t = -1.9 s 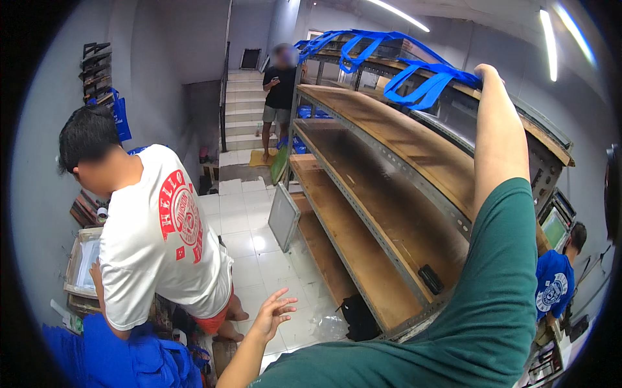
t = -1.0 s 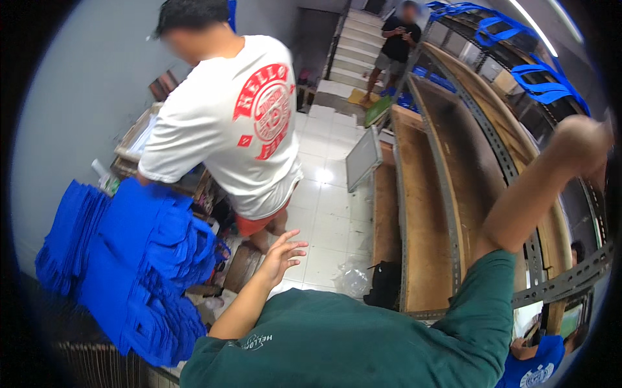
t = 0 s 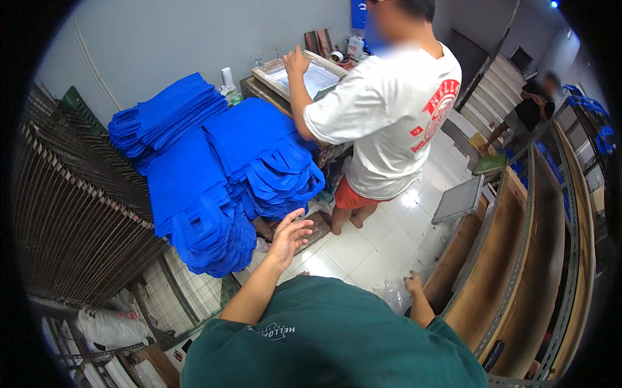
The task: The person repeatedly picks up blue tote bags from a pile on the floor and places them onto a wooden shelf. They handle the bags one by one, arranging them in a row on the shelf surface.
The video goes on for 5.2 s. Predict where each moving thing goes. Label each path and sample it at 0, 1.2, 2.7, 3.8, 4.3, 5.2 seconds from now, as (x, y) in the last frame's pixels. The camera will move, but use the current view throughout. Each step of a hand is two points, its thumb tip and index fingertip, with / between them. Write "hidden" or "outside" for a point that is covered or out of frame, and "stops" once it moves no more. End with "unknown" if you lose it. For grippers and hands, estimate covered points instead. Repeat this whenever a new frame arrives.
blue tote bag: hidden hidden (308, 71) (270, 119) (296, 205) hidden
left hand: (300, 223)/(303, 212) (321, 220)/(324, 211) (286, 188)/(287, 179) (272, 129)/(264, 132) (265, 235)/(266, 200) (363, 284)/(381, 245)
right hand: (405, 279)/(411, 271) (394, 301)/(398, 294) (394, 300)/(397, 292) (395, 302)/(398, 295) (364, 202)/(336, 204) unknown

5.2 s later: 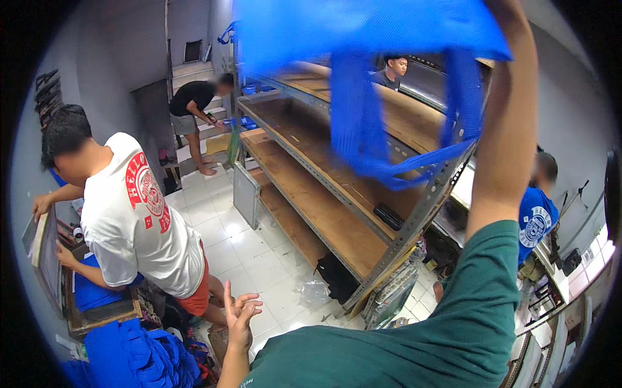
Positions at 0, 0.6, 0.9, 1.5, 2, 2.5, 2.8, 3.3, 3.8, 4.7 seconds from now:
blue tote bag: (369, 29) (453, 38) (443, 34) (450, 46) hidden hidden hidden hidden hidden hidden
maroon padded chair: hidden hidden hidden hidden hidden outside outside outside outside (517, 372)
left hand: (252, 306)/(227, 282) (269, 295)/(252, 274) (281, 293)/(265, 272) (276, 295)/(265, 277) (285, 311)/(278, 300) (348, 324)/(343, 313) (348, 338)/(345, 326) (422, 319)/(420, 311) (493, 347)/(492, 342) (520, 342)/(524, 334)
right hand: outside (502, 45)/(499, 49) (493, 38)/(489, 41) (531, 63)/(528, 68) (414, 339)/(425, 341) outside/(409, 385) (445, 384)/outside outside outside outside

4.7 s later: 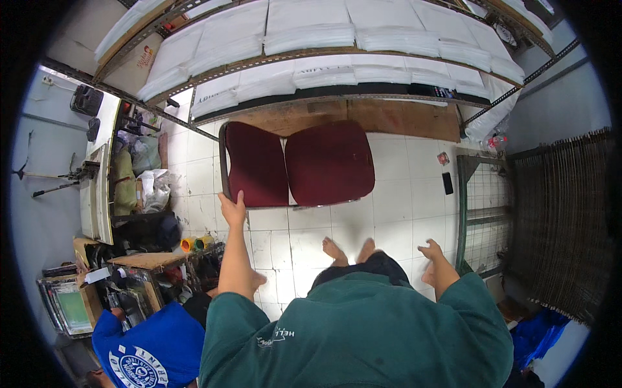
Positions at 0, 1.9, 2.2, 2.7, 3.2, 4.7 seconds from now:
maroon padded chair: (303, 167) (316, 170) stops
blue tote bag: hidden (562, 255) (525, 231) (594, 107) hidden hidden
left hand: (241, 192)/(223, 193) (269, 82)/(266, 73) (354, 35)/(350, 32) unknown
right hand: (417, 249)/(427, 242) (518, 214)/(495, 218) (559, 260)/(525, 248) unknown

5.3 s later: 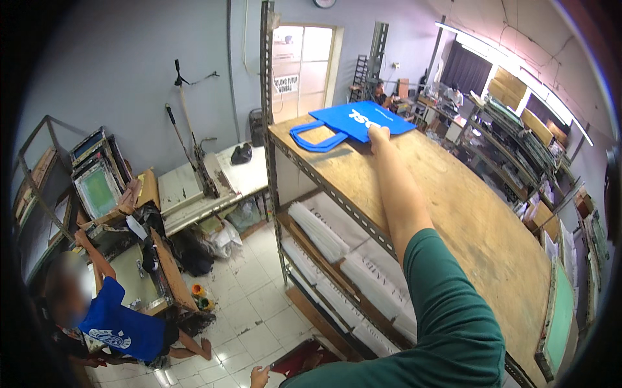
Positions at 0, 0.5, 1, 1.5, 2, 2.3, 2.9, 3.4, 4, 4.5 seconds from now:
blue tote bag: hidden hidden hidden hidden outside hidden hidden (573, 306) (435, 116) (411, 153)
left hand: (269, 369)/(262, 369) (307, 304)/(302, 295) (440, 376)/(454, 362) outside outside unknown
right hand: (365, 126)/(380, 127) (463, 125)/(472, 79) unknown

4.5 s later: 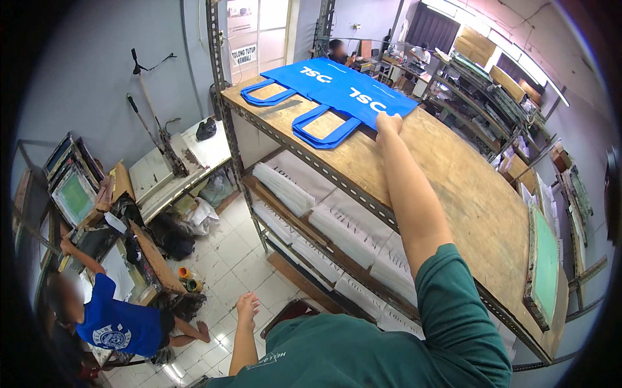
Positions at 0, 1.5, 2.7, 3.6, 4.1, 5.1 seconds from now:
blue tote bag: hidden hidden hidden outside (542, 373) (441, 117)
left hand: (251, 293)/(250, 293) (277, 284)/(274, 280) (426, 362)/(431, 359) outside unknown
right hand: (383, 117)/(391, 116) (402, 105)/(425, 105) outside outside (515, 376)/(527, 359) (458, 161)/(466, 149)

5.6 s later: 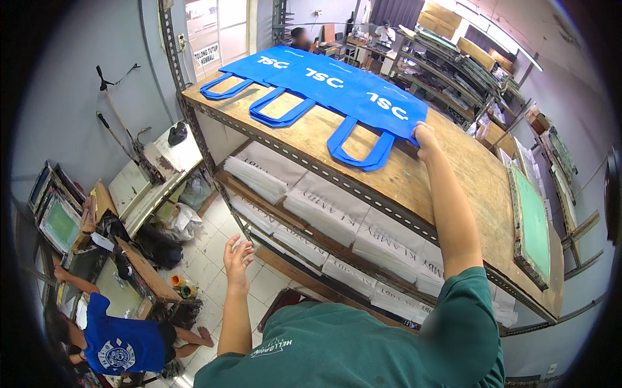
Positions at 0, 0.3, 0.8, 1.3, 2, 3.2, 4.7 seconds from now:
left hand: (242, 242)/(239, 235) (254, 237)/(250, 226) (259, 243)/(256, 233) (289, 253)/(286, 240) (430, 325)/(435, 313) (463, 342)/(467, 337) (454, 343)/(463, 334)
right hand: (415, 131)/(415, 129) (409, 129)/(408, 125) (407, 127)/(402, 124) (424, 144)/(429, 121) outside outside outside

